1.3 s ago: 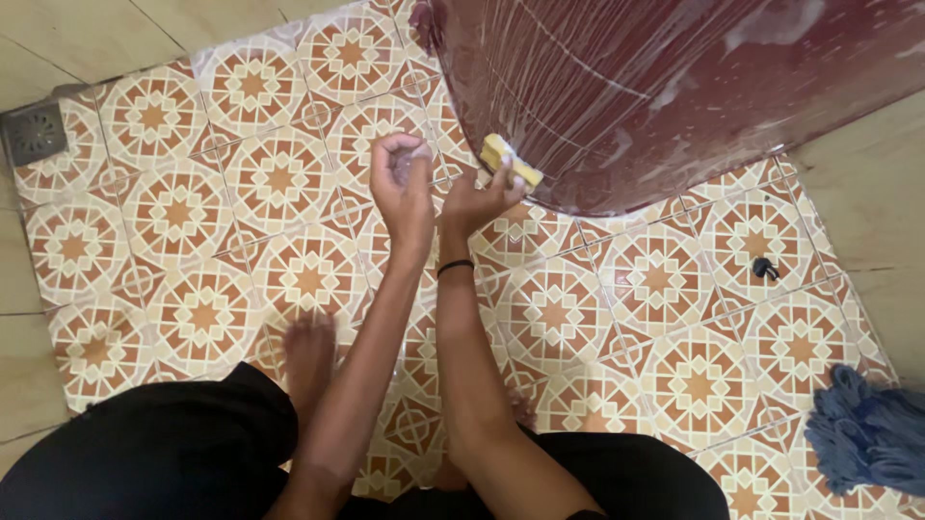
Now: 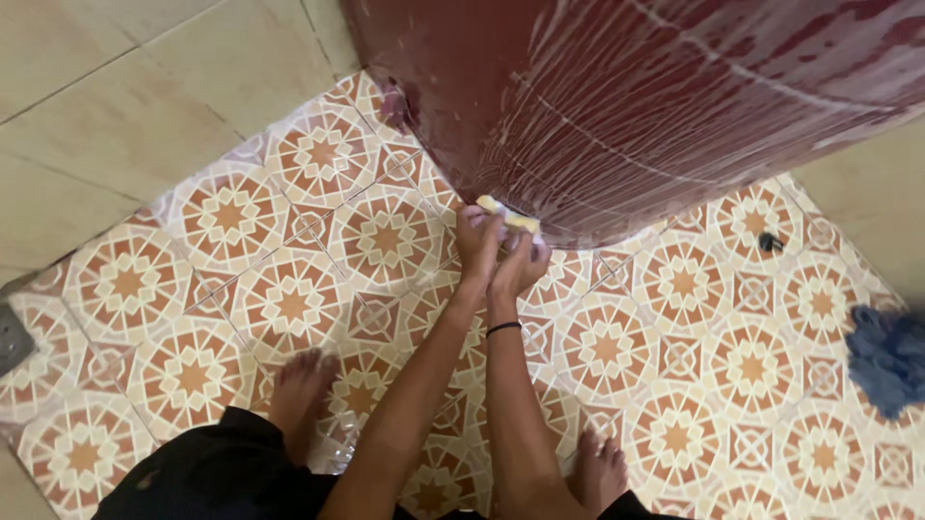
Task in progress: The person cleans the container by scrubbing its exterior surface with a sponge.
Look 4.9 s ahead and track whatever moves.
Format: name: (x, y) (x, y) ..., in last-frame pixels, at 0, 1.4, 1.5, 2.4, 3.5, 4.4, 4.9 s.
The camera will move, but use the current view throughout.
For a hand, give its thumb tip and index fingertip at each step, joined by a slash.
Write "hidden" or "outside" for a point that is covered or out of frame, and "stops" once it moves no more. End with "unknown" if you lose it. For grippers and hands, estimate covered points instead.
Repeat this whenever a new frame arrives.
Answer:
yellow sponge: (509, 217) (505, 212) (505, 214) (532, 190) (485, 197) (465, 169) (476, 169)
left hand: (500, 213)/(484, 209) (483, 230)/(478, 212) (486, 224)/(482, 205) (523, 203)/(510, 176) (488, 204)/(473, 187) (473, 180)/(458, 161) (479, 185)/(471, 163)
right hand: (527, 230)/(526, 233) (513, 228)/(505, 216) (516, 234)/(513, 230) (536, 222)/(542, 209) (492, 221)/(485, 212) (463, 193)/(470, 184) (469, 195)/(475, 186)

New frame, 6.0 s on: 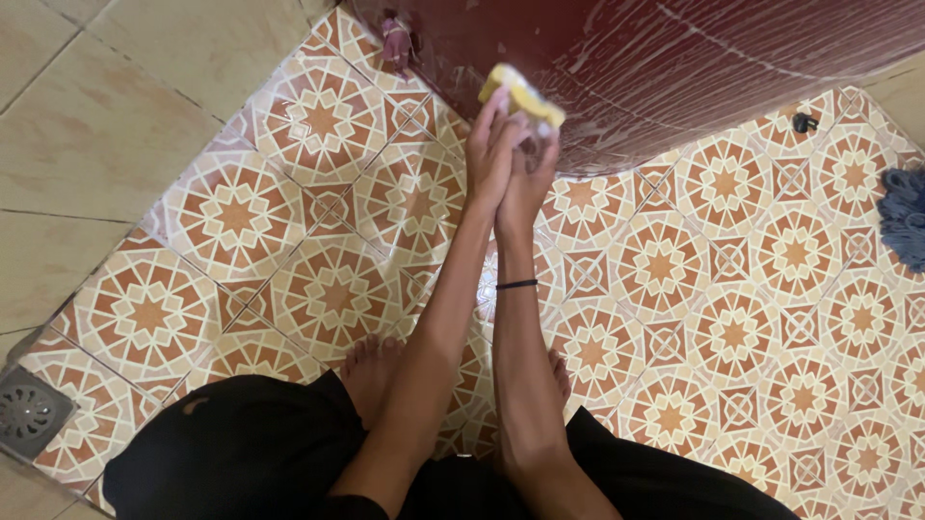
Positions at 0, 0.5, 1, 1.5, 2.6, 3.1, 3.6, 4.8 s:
yellow sponge: (522, 98) (527, 108) (506, 79) (499, 50) (522, 87) (501, 114) (539, 80) outside
left hand: (521, 121)/(506, 89) (527, 125)/(513, 93) (509, 107)/(488, 65) (504, 89)/(483, 44) (527, 122)/(502, 78) (504, 133)/(485, 106) (532, 120)/(524, 78) (562, 64)/outside
right hand: (517, 145)/(542, 120) (524, 142)/(542, 124) (506, 125)/(530, 97) (496, 108)/(524, 77) (517, 134)/(547, 107) (495, 145)/(509, 131) (531, 136)/(559, 106) (545, 83)/(585, 42)

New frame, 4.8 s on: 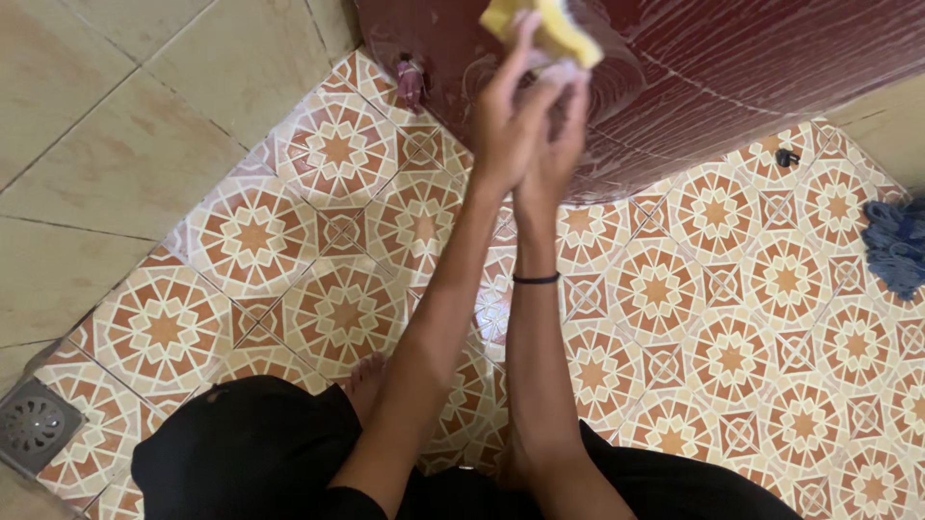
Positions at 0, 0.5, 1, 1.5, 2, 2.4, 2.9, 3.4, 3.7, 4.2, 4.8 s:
yellow sponge: (545, 26) (566, 61) (508, 110) (543, 98) (529, 123) (503, 90) (475, 130) (532, 58) (503, 141) (567, 75) outside
left hand: (557, 81)/(535, 23) (563, 109)/(548, 60) (518, 134)/(495, 101) (547, 132)/(545, 103) (538, 141)/(524, 117) (507, 130)/(495, 98) (490, 148)/(471, 129) (548, 109)/(537, 71) (515, 162)/(506, 139) (564, 122)/(556, 86) (660, 59)/outside
right hand: (543, 98)/(576, 66) (554, 116)/(584, 89) (507, 143)/(519, 126) (537, 144)/(562, 128) (542, 148)/(540, 137) (513, 129)/(524, 108) (484, 155)/(489, 141) (530, 119)/(549, 93) (509, 169)/(522, 151) (574, 131)/(584, 110) (638, 53)/outside

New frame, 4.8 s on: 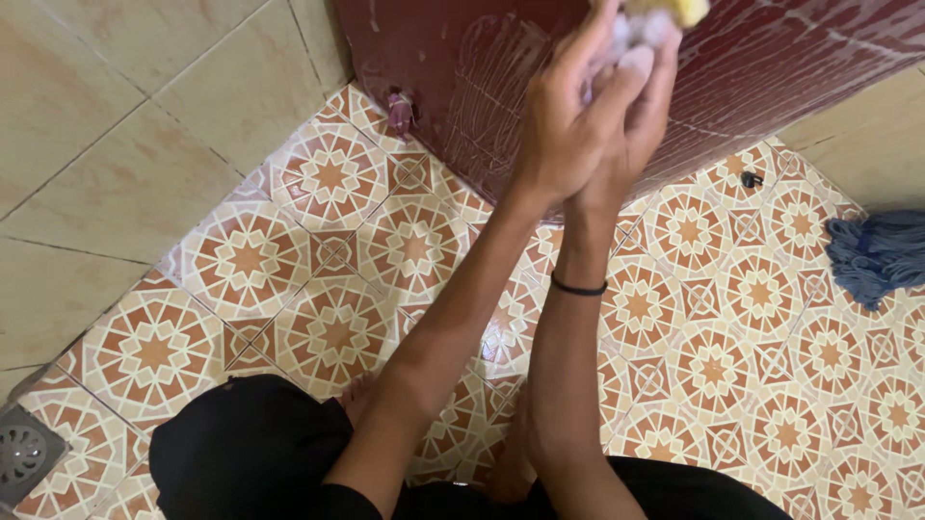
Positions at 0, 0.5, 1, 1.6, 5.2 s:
yellow sponge: (668, 9) (547, 67) (525, 23) (593, 18) outside
left hand: (633, 70)/outside (555, 112)/(538, 65) (528, 64)/(512, 20) (596, 75)/(593, 12) outside
right hand: (614, 66)/(654, 21) (546, 123)/(571, 97) (532, 92)/(538, 65) (578, 90)/(560, 76) (546, 166)/(554, 154)

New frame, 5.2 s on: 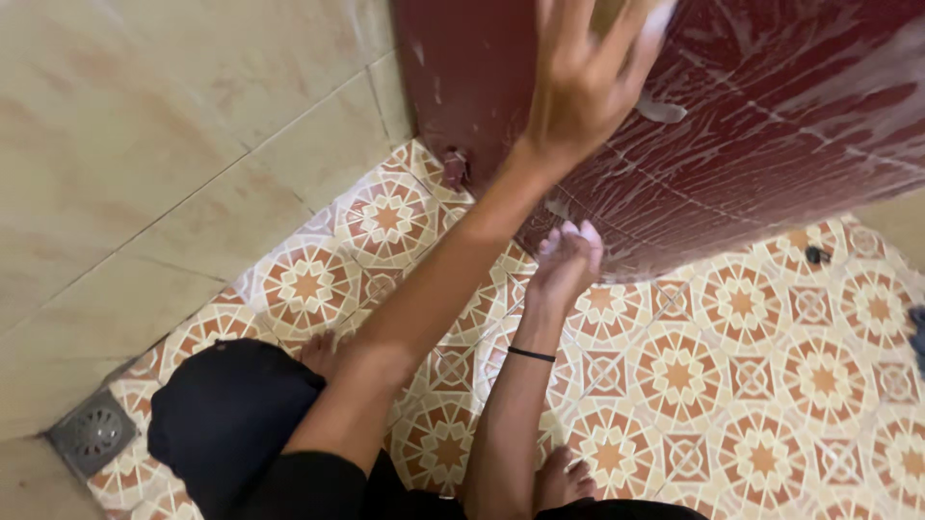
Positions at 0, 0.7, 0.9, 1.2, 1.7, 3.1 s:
yellow sponge: (607, 13) (666, 70) (560, 147) (599, 117) (601, 94) outside
left hand: (636, 55)/(634, 3) (659, 102)/(664, 77) (565, 167)/(564, 148) (587, 152)/(591, 127) (538, 68)/(550, 45) (545, 56)/(566, 39)
right hand: (576, 234)/(584, 224) (536, 247)/(537, 245) (515, 262)/(518, 254) (510, 241)/(519, 234) (559, 92)/(597, 79) outside

